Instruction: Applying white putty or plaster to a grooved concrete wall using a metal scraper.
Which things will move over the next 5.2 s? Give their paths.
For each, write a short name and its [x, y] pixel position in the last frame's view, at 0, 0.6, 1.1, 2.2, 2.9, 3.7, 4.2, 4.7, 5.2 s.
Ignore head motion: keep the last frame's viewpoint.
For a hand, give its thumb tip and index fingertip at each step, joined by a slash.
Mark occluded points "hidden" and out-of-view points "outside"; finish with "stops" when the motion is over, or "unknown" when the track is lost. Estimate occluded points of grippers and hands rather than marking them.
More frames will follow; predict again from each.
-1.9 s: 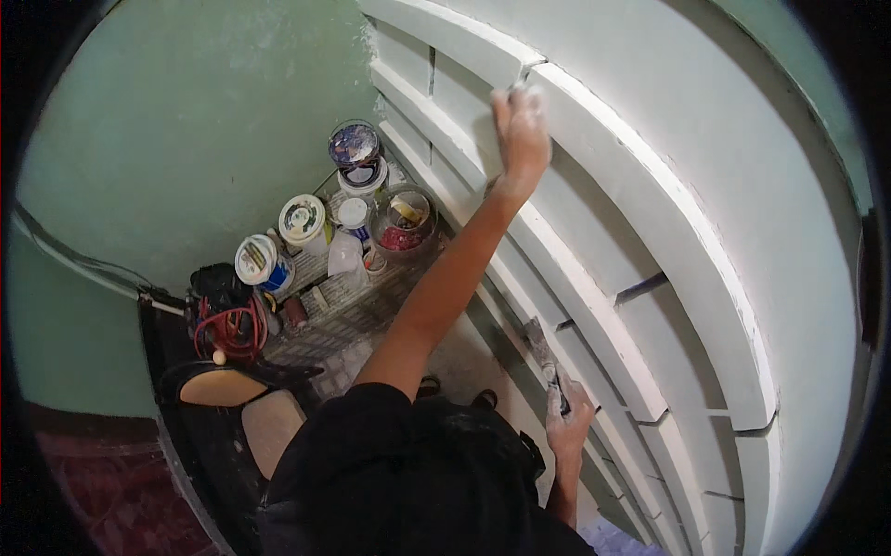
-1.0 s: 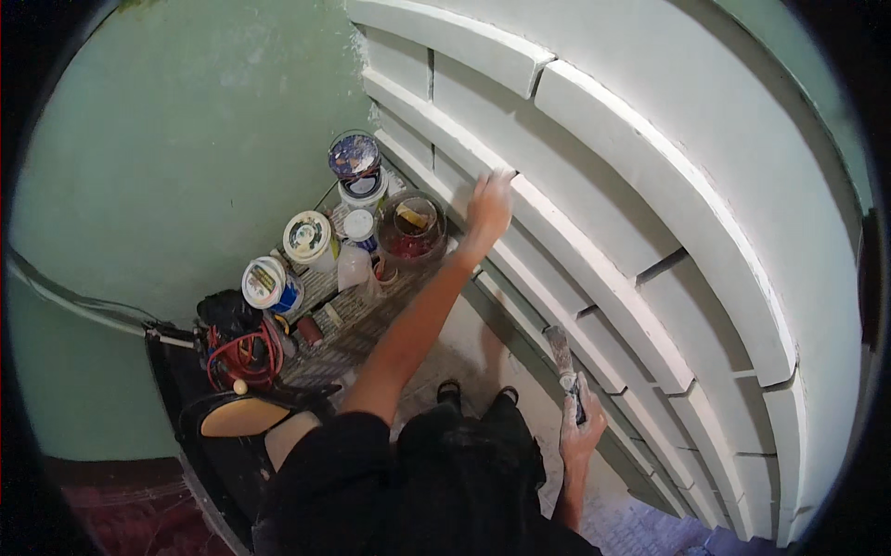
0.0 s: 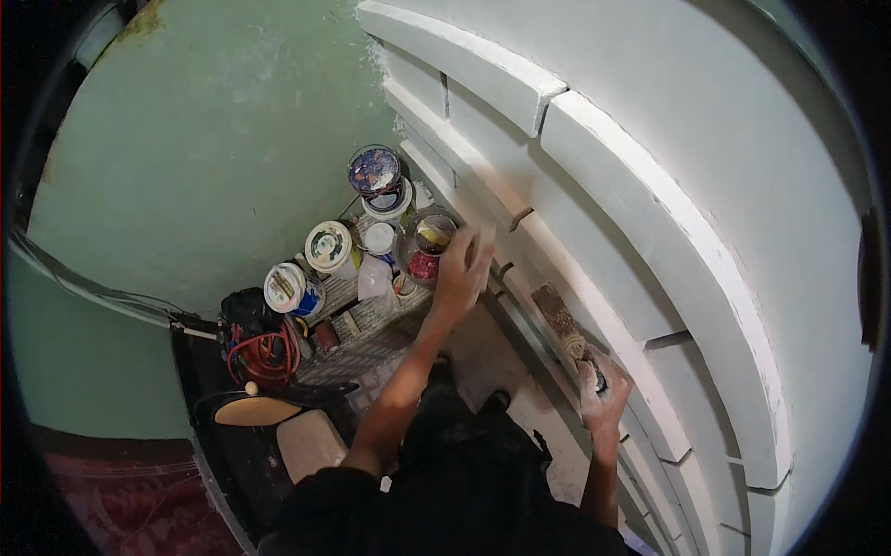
metal putty scraper: [572, 341] [548, 333] [524, 308] [523, 302] [516, 291] [592, 305] [676, 206] [658, 189] [646, 165]
folded white sandpaper: [473, 247] [533, 90] outside outside outside outside outside outside outside
left hand: [485, 244]/[481, 238] [513, 86]/[524, 68] outside outside outside outside [604, 31]/[607, 24] outside outside
right hand: [581, 366]/[586, 349] [552, 355]/[563, 344] [529, 336]/[540, 326] [526, 321]/[535, 313] [520, 311]/[529, 304] [580, 327]/[599, 310] [690, 242]/[706, 214] [661, 212]/[690, 201] [649, 186]/[677, 185]

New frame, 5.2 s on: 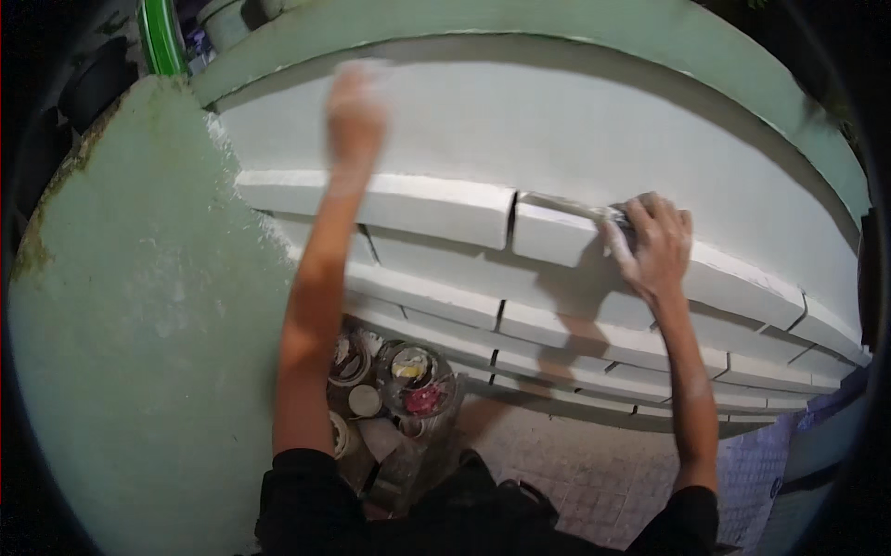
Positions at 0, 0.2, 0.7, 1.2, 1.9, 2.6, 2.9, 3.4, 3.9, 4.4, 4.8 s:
metal putty scraper: [596, 213] [595, 210] [613, 218] [604, 211] [659, 160] [655, 147] [666, 155] [669, 161] [626, 148] [497, 279] [484, 300]
folded white sandpaper: [368, 72] [508, 74] [603, 138] [549, 145] hidden hidden hidden hidden hidden [511, 333] [511, 364]
left hand: [375, 99]/[387, 82] [521, 98]/[529, 81] [615, 172]/[623, 166] [572, 153]/[567, 138] [544, 229]/[549, 184] [598, 194]/[611, 127] [593, 203]/[608, 130] [587, 207]/[610, 136] [536, 184]/[556, 128] [472, 249]/[513, 269] [452, 263]/[501, 273]
right hand: [609, 228]/[624, 212] [601, 223]/[618, 213] [607, 227]/[626, 217] [616, 226]/[631, 212] [679, 200]/[676, 153] [685, 185]/[667, 136] [699, 194]/[679, 142] [701, 204]/[683, 152] [658, 190]/[639, 138] [569, 313]/[601, 261] [507, 363]/[517, 323]

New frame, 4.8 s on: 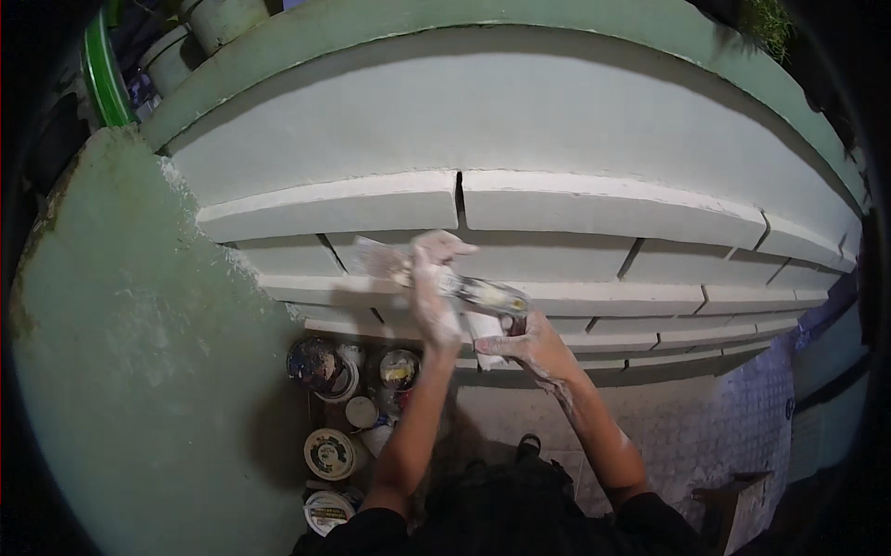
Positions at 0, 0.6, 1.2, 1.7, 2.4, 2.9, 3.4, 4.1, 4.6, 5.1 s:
metal putty scraper: [445, 281] [361, 228] stops
folded white sandpaper: [486, 338] [507, 61] [467, 106] [498, 102] [499, 103] [617, 135] [573, 161] [697, 126] [740, 132] [755, 136]
left hand: [407, 253]/[455, 252] [363, 201]/[377, 183] [357, 207]/[368, 186] [364, 203]/[369, 183] [362, 203]/[377, 184] [362, 201]/[367, 180] [361, 203]/[366, 182] [360, 203]/[363, 185] [358, 202]/[363, 184] [358, 202]/[374, 185]
right hand: [481, 337]/[483, 298] [521, 85]/[520, 65] [490, 143]/[470, 116] [496, 133]/[501, 118] [498, 131]/[511, 122] [621, 143]/[635, 128] [594, 177]/[587, 161] [710, 130]/[720, 130] [743, 122]/[743, 133] [741, 140]/[754, 134]

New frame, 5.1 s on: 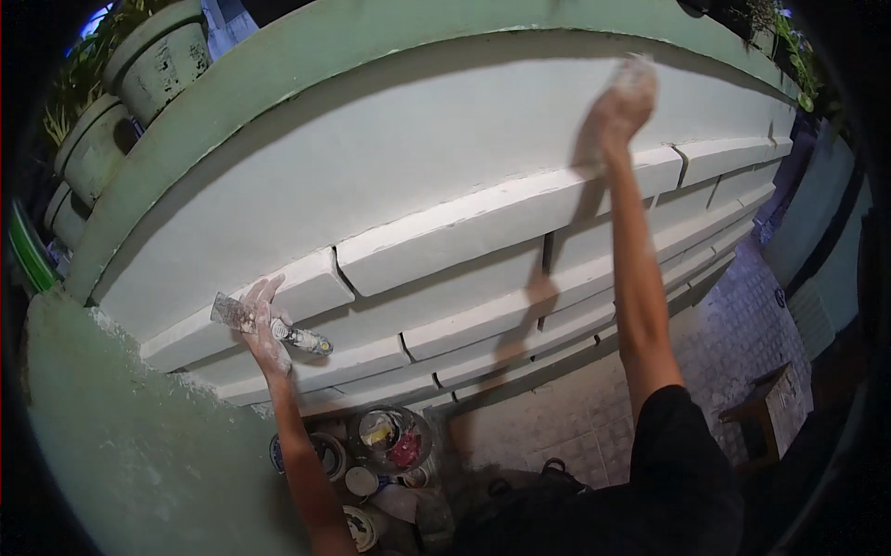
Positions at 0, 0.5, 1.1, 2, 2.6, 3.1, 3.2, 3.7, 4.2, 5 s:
metal putty scraper: [273, 327] [270, 329] [257, 342] [267, 331] stops
folded white sandpaper: [635, 71] [570, 69] [537, 71] [532, 63] [431, 85] [353, 154] [341, 93] [329, 131] [531, 74] [652, 81]
left hand: [259, 305]/[270, 282] [252, 305]/[252, 284] [242, 316]/[255, 292] [257, 305]/[265, 283] stops
right hand: [620, 82]/[632, 70] [553, 90]/[560, 63] [533, 96]/[529, 74] [524, 109]/[509, 76] [447, 120]/[415, 101] [369, 185]/[341, 192] [374, 119]/[343, 112] [345, 176]/[323, 166] [519, 85]/[519, 80] [640, 80]/[637, 94]

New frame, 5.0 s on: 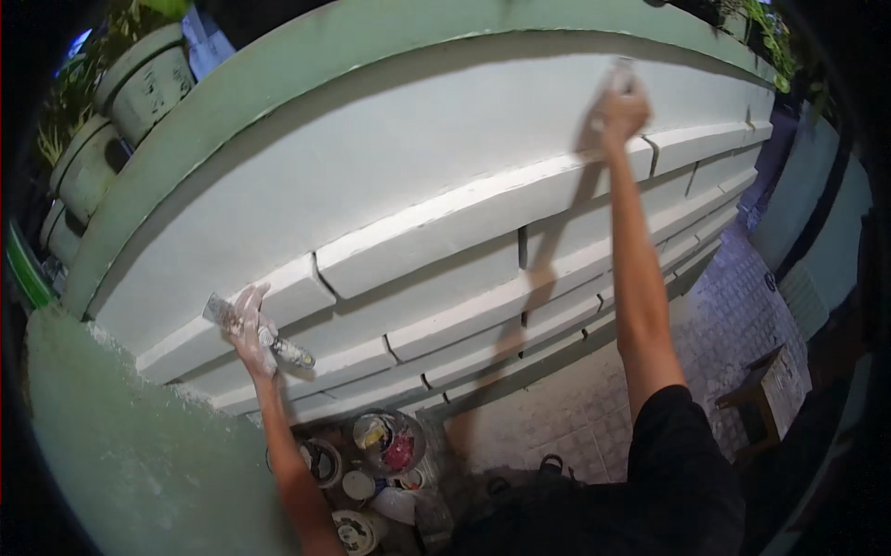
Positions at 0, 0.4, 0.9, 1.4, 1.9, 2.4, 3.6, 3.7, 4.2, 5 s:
metal putty scraper: [260, 331] [257, 338] [252, 337] [254, 334] [356, 319] [349, 309] [350, 308] [352, 305] [349, 308] [342, 309]
folded white sandpaper: [622, 75] [658, 79] [597, 87] [533, 93] [563, 86] [651, 86] [616, 86] [685, 71] [652, 72] [608, 82]
left hand: [246, 309]/[256, 287] [242, 314]/[251, 291] [237, 312]/[246, 289] [237, 314]/[244, 292] [347, 295]/[326, 265] [336, 285]/[323, 262] [338, 287]/[322, 260] [339, 283]/[325, 255] [337, 287]/[321, 260] [328, 288]/[314, 263]
right hand: [610, 74]/[609, 89] [639, 76]/[638, 79] [585, 85]/[587, 102] [535, 112]/[535, 96] [598, 89]/[590, 74] [649, 82]/[653, 82] [665, 92]/[664, 76] [679, 77]/[678, 68] [653, 93]/[648, 80] [625, 93]/[621, 84]

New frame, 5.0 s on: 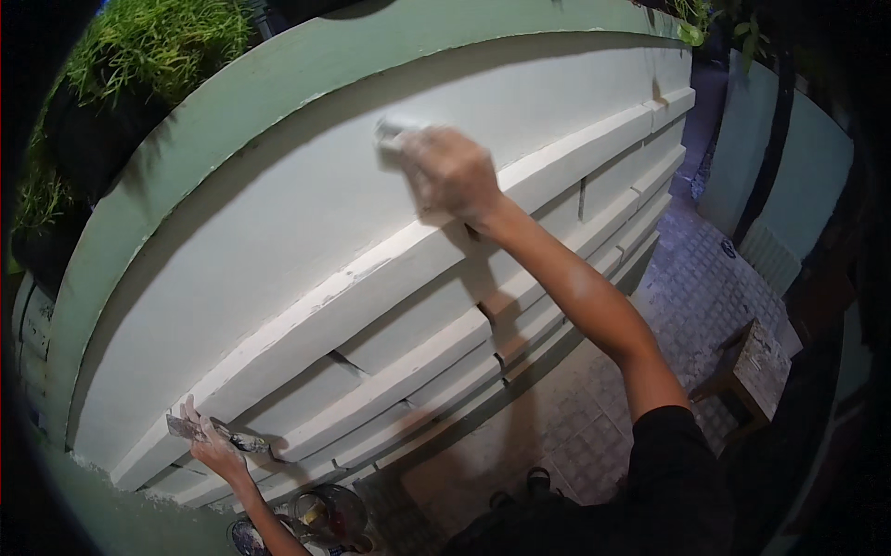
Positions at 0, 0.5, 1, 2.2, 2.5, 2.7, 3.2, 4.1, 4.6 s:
metal putty scraper: [216, 434] [322, 341] [429, 255] [407, 292] [409, 294] [400, 302] [407, 297] [413, 283] [410, 283]
folded white sandpaper: [400, 133] [425, 121] [488, 77] [518, 77] [621, 50] [542, 70] [622, 48] [633, 71] [612, 71]
left hand: [200, 420]/[187, 399] [325, 311]/[328, 296] [443, 239]/[443, 220] [414, 270]/[407, 271] [414, 276]/[408, 269] [409, 281]/[400, 289] [414, 276]/[407, 271] [418, 263]/[419, 239] [416, 258]/[417, 246]
right hand: [428, 139]/[420, 128] [453, 133]/[436, 117] [480, 86]/[493, 72] [533, 74]/[540, 57] [612, 55]/[609, 47] [542, 88]/[535, 81] [612, 49]/[608, 52] [615, 71]/[614, 66] [602, 78]/[600, 72]

